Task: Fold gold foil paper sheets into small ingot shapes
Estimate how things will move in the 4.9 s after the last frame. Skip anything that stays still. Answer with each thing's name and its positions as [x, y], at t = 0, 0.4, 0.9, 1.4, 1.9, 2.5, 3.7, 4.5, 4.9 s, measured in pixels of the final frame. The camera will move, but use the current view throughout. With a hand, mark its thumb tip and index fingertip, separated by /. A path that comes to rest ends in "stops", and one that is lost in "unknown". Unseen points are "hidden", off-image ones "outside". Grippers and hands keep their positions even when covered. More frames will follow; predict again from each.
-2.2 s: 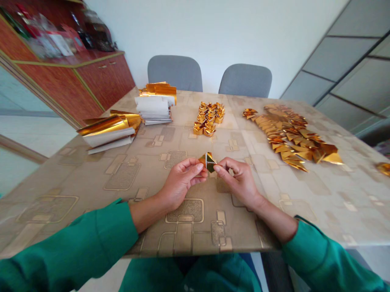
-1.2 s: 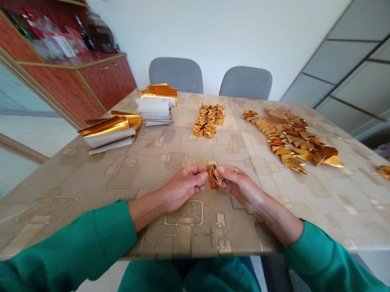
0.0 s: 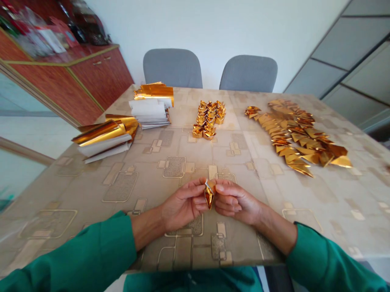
small folded gold foil ingot: [210, 194] [206, 185] [204, 188] [203, 187] [205, 189] [208, 174] [213, 187] [210, 177] [208, 176]
left hand: [207, 188]/[208, 185] [205, 183]/[204, 181] [209, 189]/[202, 184] [209, 182]/[201, 183] [208, 185]/[203, 185] [205, 182]/[203, 177] [217, 197]/[209, 185] [208, 184]/[205, 175] [207, 184]/[202, 174]
right hand: [216, 187]/[219, 194] [213, 186]/[212, 189] [210, 185]/[213, 192] [211, 183]/[217, 191] [211, 182]/[221, 193] [216, 172]/[222, 189] [215, 187]/[212, 184] [218, 178]/[211, 177] [213, 185]/[214, 178]

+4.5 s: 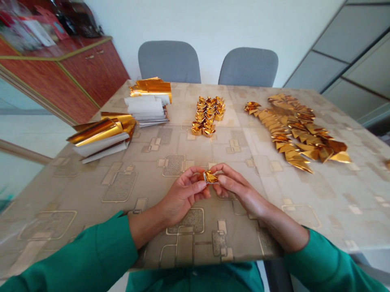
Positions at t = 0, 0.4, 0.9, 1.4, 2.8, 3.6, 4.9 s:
small folded gold foil ingot: [210, 178] [209, 176] [228, 144] [220, 121] stops
gold foil sheet with white back: hidden hidden hidden hidden [98, 134] [114, 131] [198, 182]
left hand: [208, 184]/[205, 174] [207, 183]/[202, 173] [208, 185]/[209, 174] [207, 187]/[211, 181] [105, 152]/[107, 159] [110, 150]/[98, 162] [183, 189]/[178, 163]
right hand: [218, 178]/[211, 176] [213, 184]/[215, 177] [234, 149]/[231, 150] [226, 124]/[223, 124] [225, 162]/[224, 164] [222, 165]/[221, 166] [225, 186]/[209, 180]

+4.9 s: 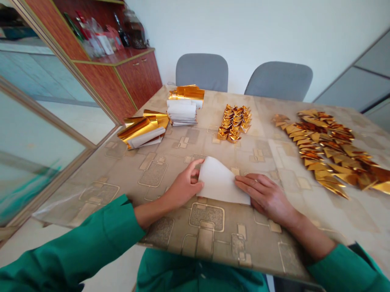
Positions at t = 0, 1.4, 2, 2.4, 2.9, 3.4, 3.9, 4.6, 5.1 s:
gold foil sheet with white back: [221, 182] [228, 183] stops
left hand: [207, 186]/[204, 162] [215, 191]/[214, 191] [223, 199]/[230, 187] [230, 227]/[234, 190] [228, 226]/[233, 190] [230, 224]/[234, 191] [226, 224]/[234, 191] [202, 215]/[211, 191] [205, 212]/[211, 192]
right hand: [247, 192]/[232, 183] [251, 196]/[243, 192] [242, 179]/[241, 184] [241, 176]/[244, 182] [241, 177]/[245, 181] [242, 181]/[238, 172] [238, 211]/[234, 192] [250, 207]/[243, 194] [230, 200]/[223, 191]

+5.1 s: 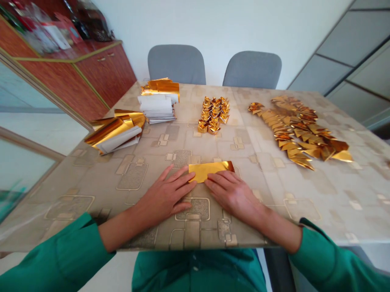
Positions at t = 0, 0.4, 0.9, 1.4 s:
left hand: [191, 205]/[196, 185] [196, 188]/[197, 182] [198, 180]/[198, 182] [195, 182]/[197, 182]
right hand: [214, 190]/[207, 182] [225, 181]/[228, 182] [211, 177]/[215, 183] [240, 173]/[241, 178]

